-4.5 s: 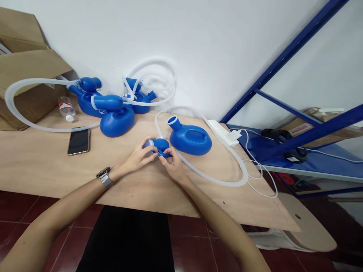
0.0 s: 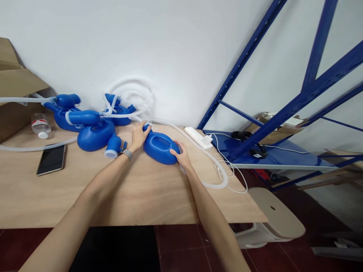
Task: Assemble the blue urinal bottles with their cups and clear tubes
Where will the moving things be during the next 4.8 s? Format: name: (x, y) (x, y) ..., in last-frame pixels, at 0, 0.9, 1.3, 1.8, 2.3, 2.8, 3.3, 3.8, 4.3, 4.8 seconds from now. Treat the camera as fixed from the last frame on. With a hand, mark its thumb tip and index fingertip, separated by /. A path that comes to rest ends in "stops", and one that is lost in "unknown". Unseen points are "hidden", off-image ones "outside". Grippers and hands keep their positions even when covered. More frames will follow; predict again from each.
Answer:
blue urinal cup: (114, 146) (114, 146) (114, 146) (114, 146) (114, 146) (114, 146) (116, 148) (114, 148) (121, 154) (116, 156)
clear corrugated tube with cap: (222, 169) (221, 169) (216, 168) (198, 160) (194, 160) (194, 159) (196, 163) (196, 170) (192, 166) (190, 166)
left hand: (149, 126)/(148, 121) (153, 127)/(148, 121) (152, 129)/(149, 121) (151, 129)/(149, 122) (151, 128)/(149, 122) (150, 127)/(148, 122) (127, 145)/(126, 136) (120, 145)/(110, 140) (125, 149)/(113, 150) (125, 152)/(124, 139)
right hand: (170, 149)/(172, 141) (169, 149)/(172, 141) (170, 142)/(171, 139) (150, 133)/(156, 131) (149, 134)/(156, 132) (150, 133)/(157, 131) (146, 140)/(145, 134) (136, 166)/(136, 167) (141, 160)/(140, 157) (143, 154)/(141, 153)

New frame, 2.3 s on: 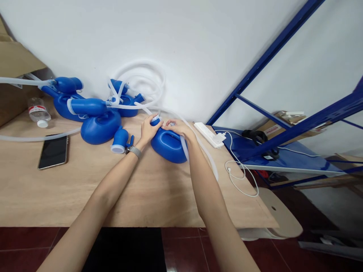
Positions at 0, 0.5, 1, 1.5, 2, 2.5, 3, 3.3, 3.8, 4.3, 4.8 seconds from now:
blue urinal cup: (120, 140) (120, 140) (124, 143) (122, 144) (132, 152) (127, 155) (133, 160) (133, 160) (134, 152) stops
clear corrugated tube with cap: (212, 162) (211, 160) (217, 166) (215, 172) (212, 170) (211, 170) (214, 169) (211, 165) (211, 167) (215, 167) (215, 170)
left hand: (161, 122)/(159, 114) (160, 121)/(158, 114) (134, 139)/(132, 129) (127, 140)/(116, 133) (133, 145)/(119, 145) (134, 149)/(132, 134) (138, 170)/(144, 155) (140, 168)/(147, 161) (143, 162)/(144, 147) (139, 160)/(130, 144) (137, 155)/(128, 141)
right hand: (159, 129)/(167, 126) (160, 127)/(168, 126) (157, 137)/(155, 129) (144, 163)/(143, 164) (150, 157)/(148, 153) (153, 152)/(149, 149) (153, 156)/(150, 156) (153, 160)/(153, 164) (158, 150)/(159, 161) (158, 155)/(155, 160) (155, 155)/(152, 154)

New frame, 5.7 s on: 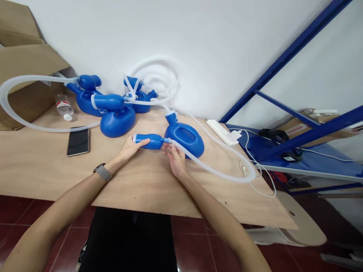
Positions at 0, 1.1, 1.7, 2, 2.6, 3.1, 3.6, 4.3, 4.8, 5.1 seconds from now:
clear corrugated tube with cap: (248, 163) (242, 164) (243, 162) (236, 163) (241, 161) (235, 161) (239, 161) (242, 161) (231, 160) (234, 161)
left hand: (150, 139)/(144, 138) (154, 145)/(144, 141) (155, 149)/(144, 141) (154, 152)/(146, 139) (155, 148)/(145, 139) (155, 150)/(145, 139) (155, 153)/(146, 141) (154, 154)/(146, 142) (152, 148)/(142, 137) (153, 149)/(143, 138)
right hand: (172, 144)/(168, 143) (172, 144)/(173, 143) (169, 147)/(172, 147) (168, 148)/(171, 145) (168, 144)/(171, 144) (170, 142)/(170, 143) (168, 146)/(169, 144) (167, 148)/(168, 146) (168, 142)/(165, 149) (167, 142)/(171, 152)

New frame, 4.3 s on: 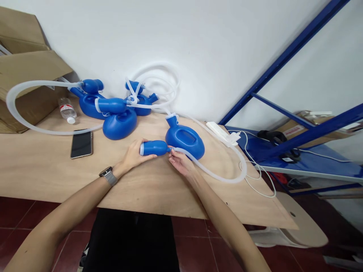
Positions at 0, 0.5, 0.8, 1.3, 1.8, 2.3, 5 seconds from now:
blue urinal bottle: (185, 141) (185, 141) (185, 141) (185, 141) (183, 139) (174, 148) (182, 123)
blue urinal cup: (155, 148) (152, 143) (153, 144) (153, 144) (146, 137) (178, 126) (186, 105)
clear corrugated tube with cap: (242, 162) (232, 161) (234, 161) (236, 162) (231, 157) (228, 166) (255, 141)
left hand: (157, 156)/(148, 143) (154, 149)/(144, 139) (155, 151)/(145, 140) (155, 152)/(145, 138) (144, 134)/(135, 134) (176, 124)/(164, 123) (124, 131)/(112, 117)
right hand: (169, 150)/(170, 148) (170, 143)/(166, 150) (169, 143)/(173, 154) (169, 143)/(171, 153) (193, 138)/(199, 131) (183, 141)/(179, 139) unknown

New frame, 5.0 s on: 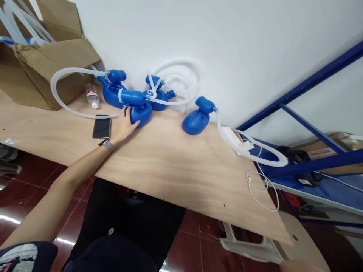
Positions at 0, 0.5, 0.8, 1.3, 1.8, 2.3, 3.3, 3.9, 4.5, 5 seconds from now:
blue urinal bottle: (141, 114) (139, 115) (149, 126) (162, 125) (164, 119) (175, 121) stops
blue urinal cup: (133, 97) (133, 98) (151, 107) (175, 113) (159, 127) (155, 130) (165, 144) (165, 142) (164, 138) (161, 128)
translucent round cup lid: (120, 95) (120, 97) (143, 111) (173, 121) (152, 128) (146, 126) (136, 123) (142, 126) stops
white cup rim ring: hidden hidden hidden hidden hidden hidden (157, 141) (158, 139) (140, 112) (140, 112)
left hand: (139, 120)/(130, 105) (141, 127)/(127, 107) (154, 140)/(144, 119) (156, 143)/(159, 129) (157, 131)/(154, 118) (149, 124)/(150, 127) (134, 114)/(133, 116) (161, 141)/(150, 144) (161, 144)/(161, 133) (155, 135)/(153, 123)

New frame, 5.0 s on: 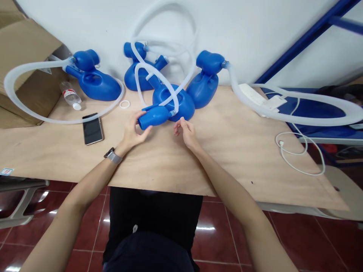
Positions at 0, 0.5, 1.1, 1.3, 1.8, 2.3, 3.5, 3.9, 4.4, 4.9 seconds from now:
blue urinal bottle: (175, 101) (175, 101) (175, 101) (175, 101) (175, 101) (175, 101) (172, 107) (185, 118) stops
blue urinal cup: (155, 116) (160, 122) (160, 119) (159, 122) (164, 129) (164, 120) (111, 107) (130, 123) stops
clear corrugated tube with cap: (181, 6) (181, 44) (183, 50) (184, 40) (180, 48) (176, 54) (153, 139) (169, 154) (173, 153) (174, 152)
left hand: (150, 126)/(145, 113) (154, 137)/(157, 127) (155, 132)/(149, 118) (154, 131)/(148, 120) (160, 142)/(156, 131) (156, 130)/(153, 123) (114, 113)/(109, 110) (163, 97)/(170, 91) (171, 95)/(172, 99) (175, 86)/(167, 91)
right hand: (181, 116)/(176, 128) (180, 113)/(179, 127) (179, 115)/(182, 124) (184, 110)/(187, 122) (193, 87)/(193, 104) (217, 76)/(207, 89) (172, 111)/(178, 96) (191, 113)/(189, 100) (194, 114)/(190, 100) (195, 115)/(189, 101)

